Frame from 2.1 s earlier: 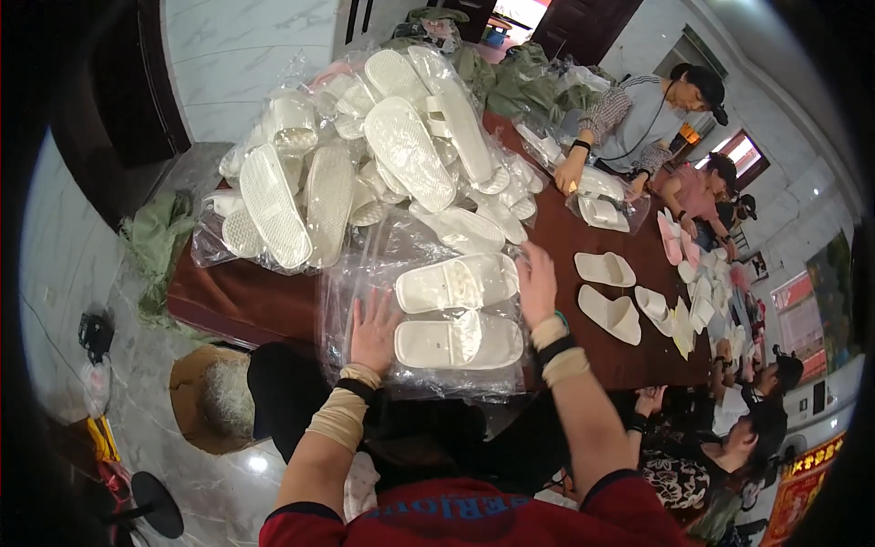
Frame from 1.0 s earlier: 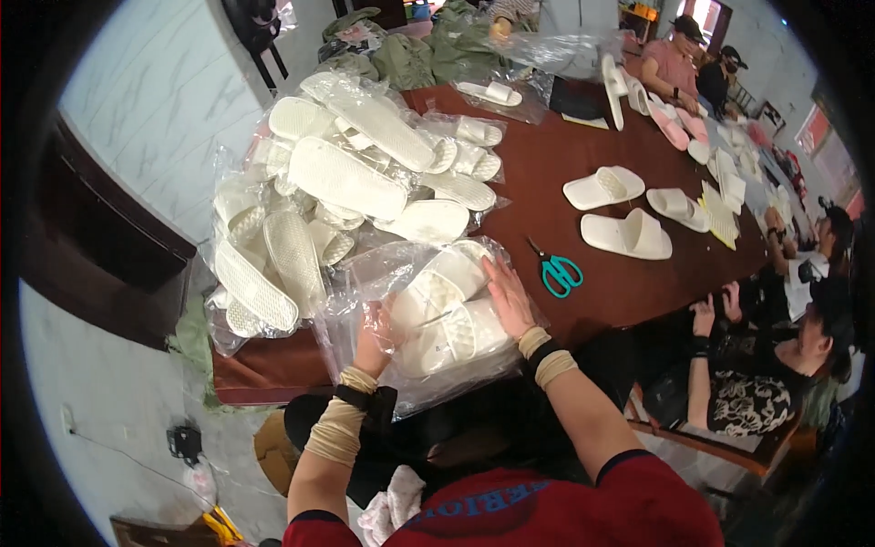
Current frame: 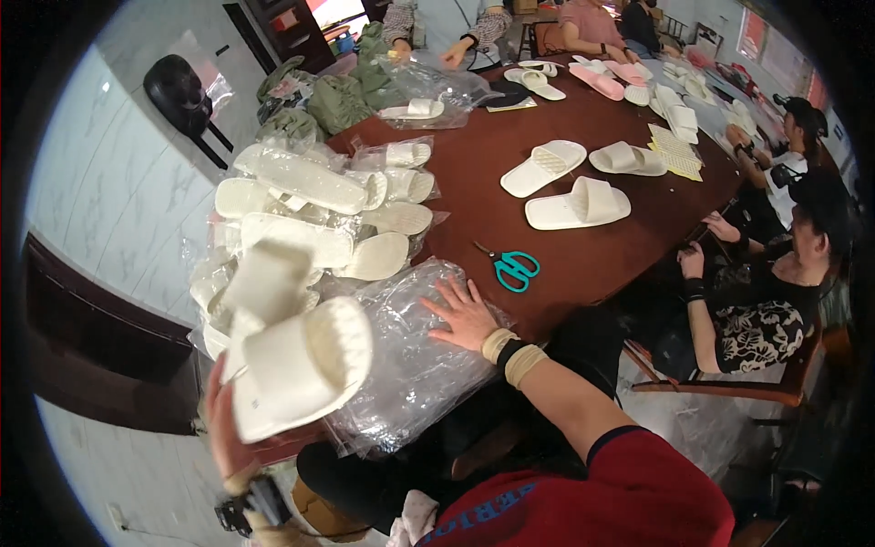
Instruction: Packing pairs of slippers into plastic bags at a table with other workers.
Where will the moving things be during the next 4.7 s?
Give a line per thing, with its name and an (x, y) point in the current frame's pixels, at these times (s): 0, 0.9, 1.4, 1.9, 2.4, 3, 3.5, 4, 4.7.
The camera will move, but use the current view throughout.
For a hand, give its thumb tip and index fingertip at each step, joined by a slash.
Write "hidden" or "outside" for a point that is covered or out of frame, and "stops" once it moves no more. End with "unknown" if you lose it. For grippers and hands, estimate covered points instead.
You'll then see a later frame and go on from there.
pair of white slippers: (287, 335) (470, 217) stops
pair of white slippers: (383, 242) (383, 242) (356, 222) (374, 312) (417, 347) (418, 346) (418, 346) (425, 338) (261, 368)
clear plastic bag: (379, 245) (379, 245) (348, 226) (362, 317) (400, 352) (396, 357) (398, 356) (410, 347) (395, 362)
left hand: (234, 385)/(230, 354) (371, 372)/(352, 349) unknown

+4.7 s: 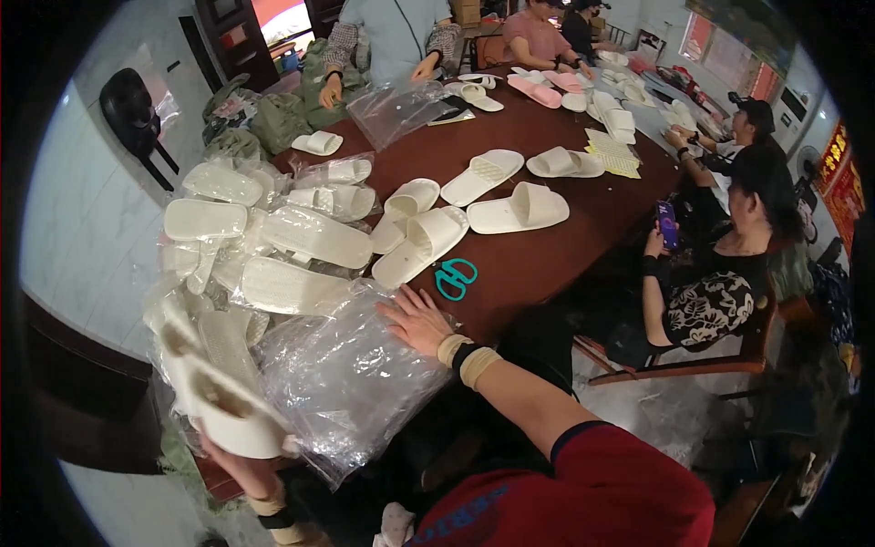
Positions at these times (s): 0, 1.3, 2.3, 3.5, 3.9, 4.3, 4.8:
pair of white slippers: (219, 390) (398, 332) (498, 154) hidden (500, 164) stops
pair of white slippers: (305, 263) (305, 263) (305, 263) (387, 220) (367, 332) (355, 347) (341, 391)
clear plastic bag: (302, 263) (302, 263) (302, 263) (368, 222) (357, 338) (353, 353) (335, 393)
left hand: (223, 416)/(214, 394) (328, 390)/(315, 375) (347, 370)/(332, 354) (341, 377)/(327, 362) (347, 380)/(334, 364) (329, 388)/(312, 371) (319, 372)/(317, 345)
right hand: (393, 329)/(381, 303) (421, 302)/(410, 296) (553, 115)/(561, 115) (406, 114)/(410, 109) (278, 327)/(265, 327) (297, 299)/(273, 300) (343, 301)/(349, 304)

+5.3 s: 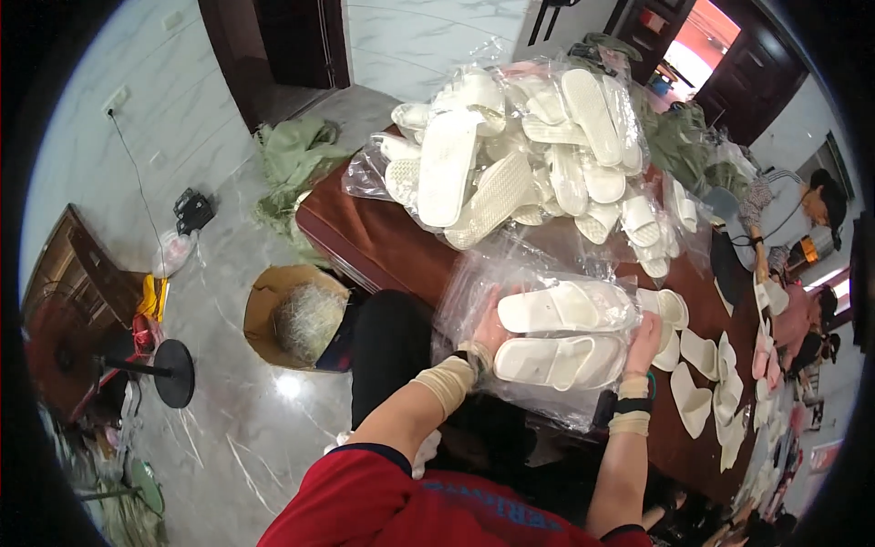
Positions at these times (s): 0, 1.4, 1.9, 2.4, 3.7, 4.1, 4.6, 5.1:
pair of white slippers: (565, 335) (553, 327) (555, 328) (501, 307) (547, 316) (541, 327) stops
clear plastic bag: (550, 331) (535, 323) (534, 322) (534, 317) (541, 325) (537, 346) stops
teal-handled scissors: (639, 378) (639, 378) (639, 378) (639, 378) (639, 378) (625, 378) (703, 372) (673, 356)
left hand: (527, 320)/(530, 289) (541, 348)/(559, 320) (536, 327)/(552, 314) (474, 290)/(487, 280) (500, 316)/(512, 292) (489, 310)/(501, 290) (649, 300)/(655, 299) (657, 300)/(657, 295)
right hand: (637, 318)/(635, 317) (604, 340)/(614, 335) (610, 341)/(616, 334) (605, 339)/(613, 332) (612, 343)/(623, 336) (621, 386)/(630, 380) (680, 372)/(690, 345) (673, 347)/(648, 333)

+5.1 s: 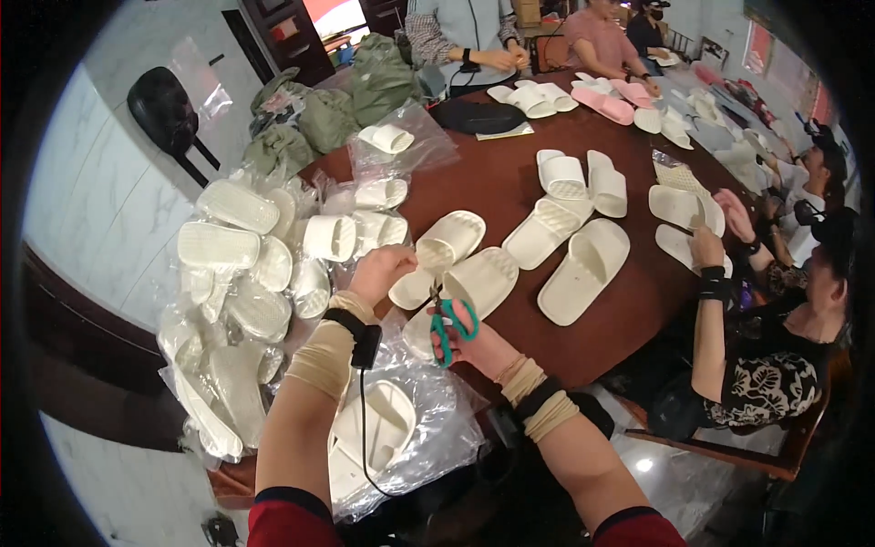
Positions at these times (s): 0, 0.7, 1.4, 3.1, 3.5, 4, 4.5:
pair of white slippers: (453, 276) (453, 276) (453, 276) (453, 276) (443, 290) (410, 306) (454, 266)
teal-handled scissors: (450, 323) (450, 321) (459, 319) (473, 381) stops
left hand: (411, 270)/(408, 265) (412, 284)/(410, 280) (406, 271)/(402, 267) outside/(256, 539) (354, 455)/(336, 437) (358, 445)/(340, 429) (358, 448)/(343, 434)
right hand: (454, 299)/(426, 318) (445, 307)/(430, 312) (446, 306)/(432, 313) (468, 338)/(459, 332) (487, 297)/(488, 294) (399, 303)/(413, 300) (426, 262)/(442, 251)

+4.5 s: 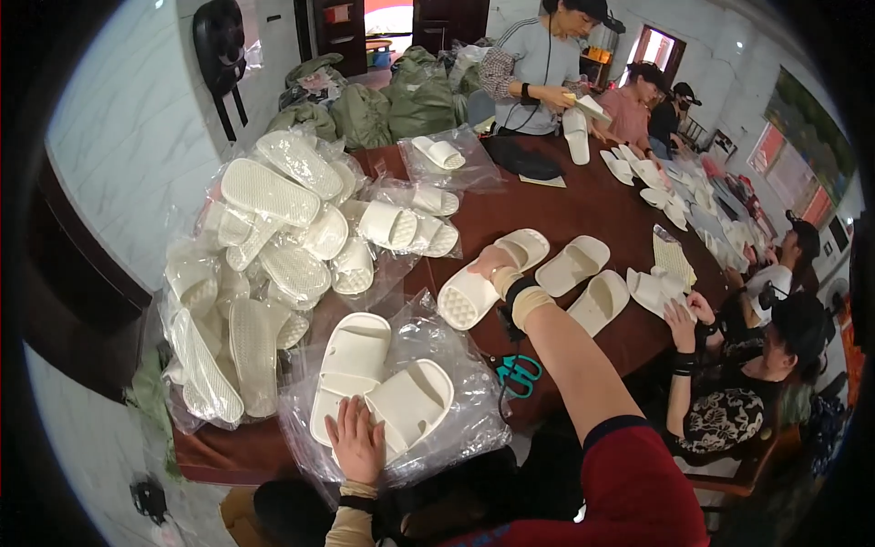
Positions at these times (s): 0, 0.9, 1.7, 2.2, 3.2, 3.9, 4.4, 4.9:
pair of white slippers: (489, 279) (531, 238) stops
pair of white slippers: (379, 390) (381, 387) (491, 301) (599, 242) stops
pair of white slippers: (230, 361) (230, 361) (230, 361) (230, 361) (221, 393) (378, 401) (384, 403) (385, 408)
clear plastic bag: (230, 365) (230, 365) (230, 365) (230, 365) (217, 391) (367, 408) (369, 404) (377, 412)
left hand: (379, 427)/(367, 410) (372, 421)/(362, 401) (345, 422)/(330, 407) (338, 430)/(323, 414) (179, 410)/(174, 395) (285, 425)/(292, 403) (332, 426)/(326, 400) (302, 463)/(274, 446)
right hand: (470, 269)/(483, 264) (423, 382)/(422, 364) (545, 268)/(547, 262) (505, 326)/(500, 296) (443, 390)/(445, 358) (453, 393)/(454, 367) (458, 391)/(461, 373) (428, 346)/(435, 343)

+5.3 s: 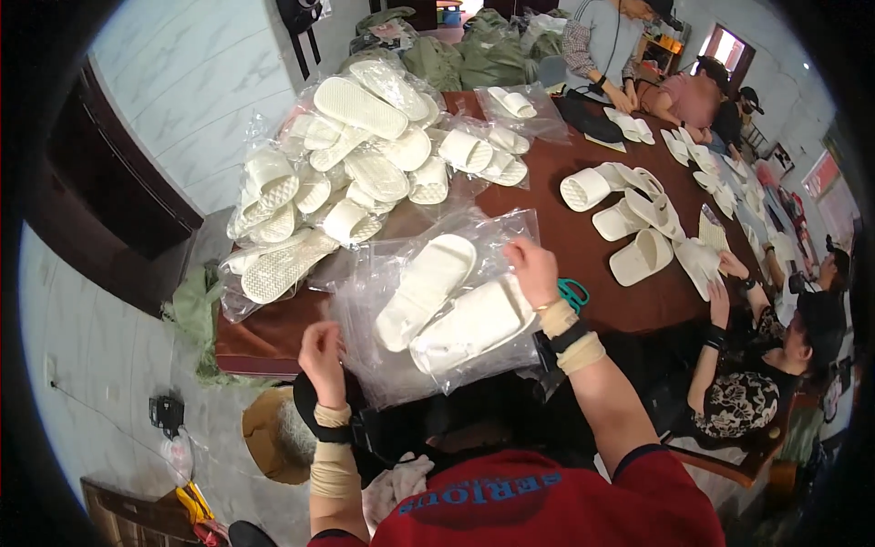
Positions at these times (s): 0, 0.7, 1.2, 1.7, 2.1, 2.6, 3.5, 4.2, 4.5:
pair of white slippers: (448, 309) (460, 308) (463, 311) (458, 311) (321, 327) (434, 288) (446, 309) (590, 195) (597, 205)
clear plastic bag: (435, 309) (442, 313) (438, 309) (442, 304) (441, 302) (470, 281) (451, 301) stops
left hand: (333, 332)/(333, 328) (388, 382)/(389, 371) (400, 319)/(386, 299) (416, 320)/(414, 324) (267, 331)/(272, 331) (362, 313)/(371, 308) (392, 320)/(383, 310) stops
right hand: (504, 251)/(508, 254) (525, 287)/(528, 285) (520, 288)/(523, 287) (520, 287)/(522, 287) (520, 288)/(522, 286) (523, 289)/(526, 286) (474, 331)/(467, 328) (606, 198)/(609, 196) (492, 204)/(499, 210)

